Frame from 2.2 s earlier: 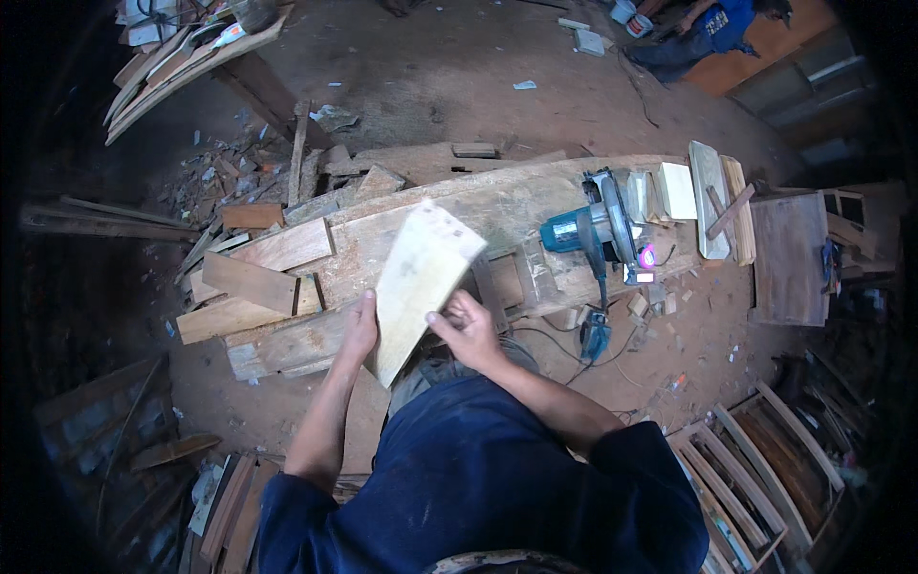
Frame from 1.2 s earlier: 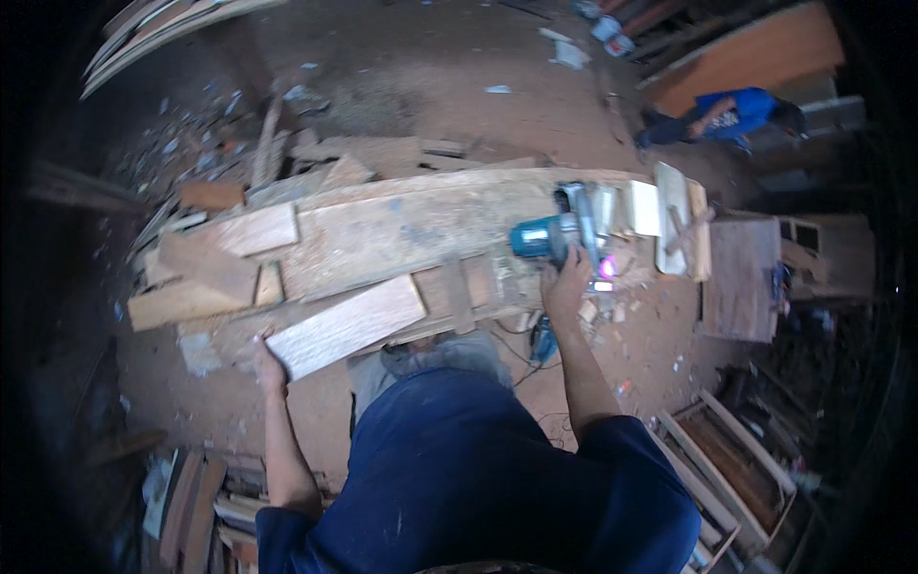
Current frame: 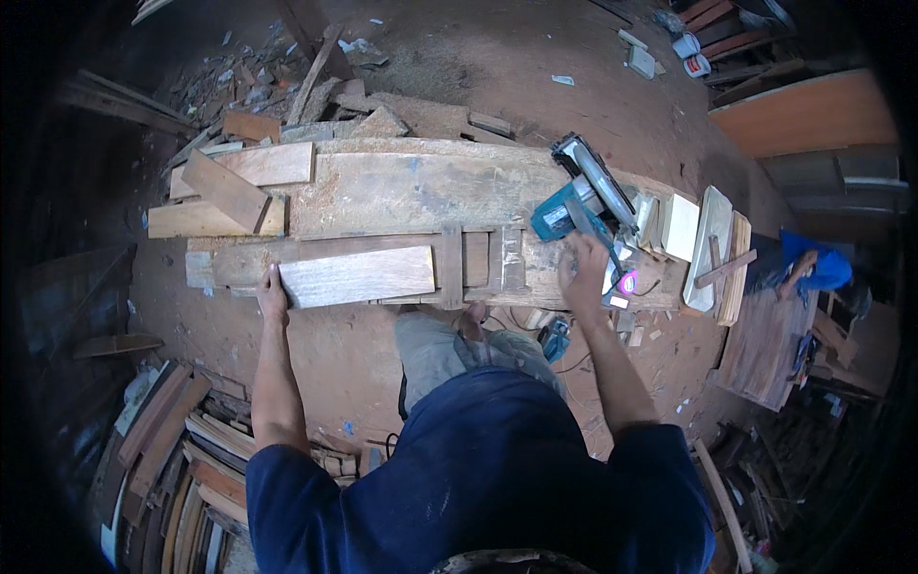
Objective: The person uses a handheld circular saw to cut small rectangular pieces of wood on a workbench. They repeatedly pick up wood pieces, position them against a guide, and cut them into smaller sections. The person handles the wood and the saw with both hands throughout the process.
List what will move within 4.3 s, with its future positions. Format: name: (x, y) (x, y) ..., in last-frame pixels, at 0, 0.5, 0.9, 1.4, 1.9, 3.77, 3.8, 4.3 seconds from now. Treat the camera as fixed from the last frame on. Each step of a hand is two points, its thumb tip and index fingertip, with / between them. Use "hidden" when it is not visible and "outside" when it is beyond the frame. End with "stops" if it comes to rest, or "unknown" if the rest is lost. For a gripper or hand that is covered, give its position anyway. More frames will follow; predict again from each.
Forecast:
pale wooden plank: (357, 277) (476, 267) (517, 257) stops
left hand: (276, 265)/(282, 263) (389, 245)/(392, 245) (436, 238)/(437, 237) (432, 233)/(432, 236) (433, 241)/(435, 235) (440, 232)/(436, 233) (440, 233)/(437, 234) (433, 234)/(429, 234)
right hand: (562, 260)/(574, 238) (544, 261)/(550, 262) (591, 255)/(592, 249) (584, 256)/(593, 244) (584, 254)/(594, 242) (490, 278)/(478, 223) (490, 278)/(480, 223) (578, 233)/(588, 206)

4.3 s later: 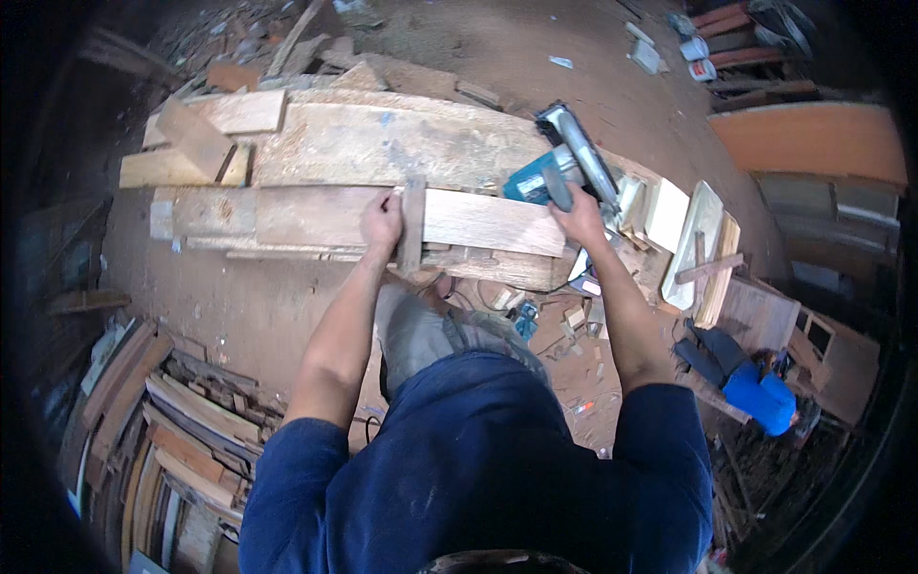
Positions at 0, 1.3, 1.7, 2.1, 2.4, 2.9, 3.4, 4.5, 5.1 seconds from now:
teal circular saw: (561, 168) (594, 310) (586, 285) (587, 286) (589, 296) (500, 320) (465, 298) (466, 281) (466, 274)
right hand: (552, 207)/(566, 181) (605, 333)/(609, 326) (602, 309)/(607, 297) (603, 307)/(608, 296) (601, 325)/(609, 317) (526, 354)/(532, 344) (490, 336)/(495, 327) (485, 321)/(489, 315) (487, 311)/(492, 304)

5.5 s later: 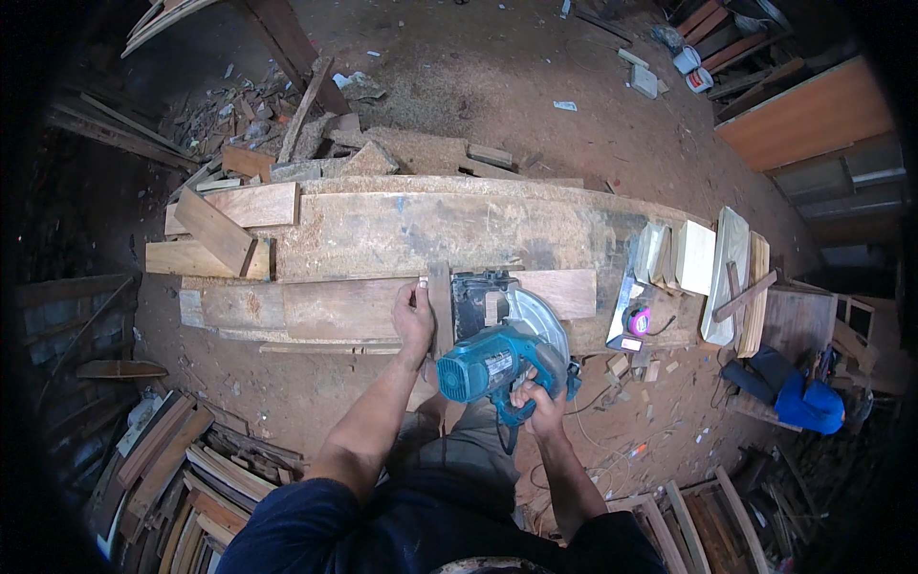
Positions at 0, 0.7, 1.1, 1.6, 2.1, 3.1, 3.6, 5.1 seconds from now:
pale wooden plank: (528, 288) (558, 287) (568, 288) (577, 285) (565, 286) (543, 288) (542, 288) (399, 308)
teal circular saw: (501, 352) (500, 328) (499, 323) (496, 296) (531, 287) (609, 402) (579, 413) (558, 398)
short pale wood offcut: hidden hidden hidden hidden (402, 301) (368, 309) (305, 313) (256, 328)
left hand: (421, 285)/(421, 285) (421, 286)/(422, 289) (418, 289)/(420, 292) (410, 292)/(415, 291) (388, 286)/(393, 291) (537, 294)/(537, 262) (371, 302)/(353, 272) (409, 355)/(367, 313)
right hand: (527, 384)/(530, 377) (529, 361)/(528, 349) (526, 355)/(525, 342) (514, 324)/(515, 314) (547, 314)/(546, 302) (622, 428)/(622, 420) (589, 438)/(589, 431) (572, 421)/(573, 411)

